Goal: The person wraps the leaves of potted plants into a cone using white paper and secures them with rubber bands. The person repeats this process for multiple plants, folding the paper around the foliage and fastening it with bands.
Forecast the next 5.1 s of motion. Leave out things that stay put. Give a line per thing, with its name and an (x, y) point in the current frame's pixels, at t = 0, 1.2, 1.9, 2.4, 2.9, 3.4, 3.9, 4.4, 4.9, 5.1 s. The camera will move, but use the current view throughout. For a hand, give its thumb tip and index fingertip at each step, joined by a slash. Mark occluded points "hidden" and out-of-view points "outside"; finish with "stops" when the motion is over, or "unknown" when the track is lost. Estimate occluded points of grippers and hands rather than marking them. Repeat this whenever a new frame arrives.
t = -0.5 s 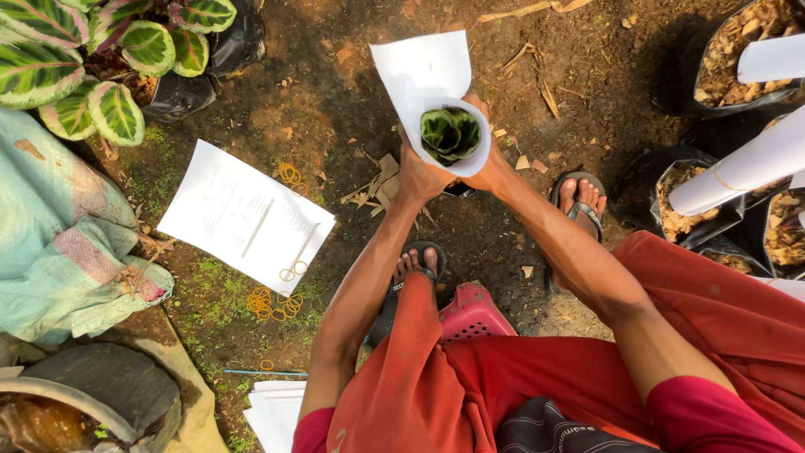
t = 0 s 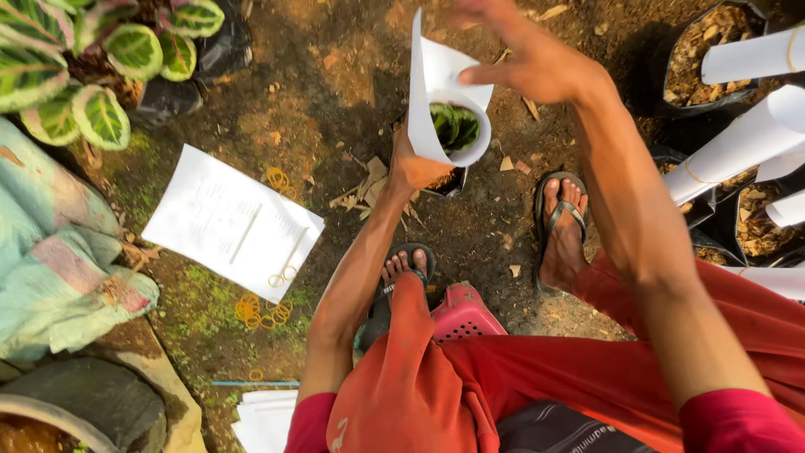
white paper wrapping sheet: (443, 101) (421, 84) (434, 104) (430, 114) (418, 117) (452, 106) (444, 125) (435, 117) (437, 120) (442, 127)
left hand: (464, 152)/(439, 110) (445, 113)/(378, 106) (447, 113)/(385, 101) (440, 115)/(400, 101) (440, 151)/(417, 107) (444, 148)/(430, 100) (436, 152)/(429, 105) (435, 150)/(425, 112) (444, 153)/(435, 102) (448, 157)/(445, 104)
right hand: (472, 78)/(465, 18) (449, 100)/(445, 84) (459, 129)/(457, 117) (459, 141)/(461, 133) (424, 183)/(426, 159) (305, 195)/(304, 191) (291, 182)/(281, 178) (285, 190)/(285, 185) (497, 103)/(497, 104) (458, 110)/(458, 108)

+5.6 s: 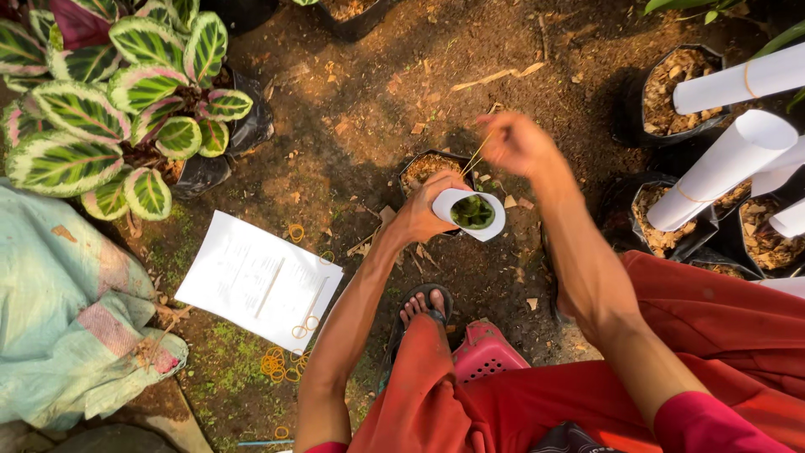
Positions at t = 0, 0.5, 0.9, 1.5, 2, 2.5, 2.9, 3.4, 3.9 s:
white paper wrapping sheet: (469, 213) (439, 190) (455, 200) (470, 183) (466, 183) (465, 180) (459, 179) (465, 184) (462, 206)
yellow rubber band: (479, 148) (494, 147) (434, 205) (442, 198) hidden hidden hidden hidden hidden
left hand: (463, 229)/(465, 195) (458, 210)/(437, 160) (462, 213)/(450, 167) (462, 208)/(449, 187) (442, 218)/(424, 200) (469, 205)/(458, 168) (471, 207)/(459, 175) (474, 205)/(435, 155) (469, 204)/(434, 155)
right hand: (488, 128)/(486, 122) (489, 163)/(481, 136) (433, 241)/(438, 177) (445, 220)/(493, 136) (428, 221)/(443, 193) (432, 218)/(448, 180) (435, 216)/(479, 168) (433, 215)/(459, 171) (431, 214)/(464, 158)

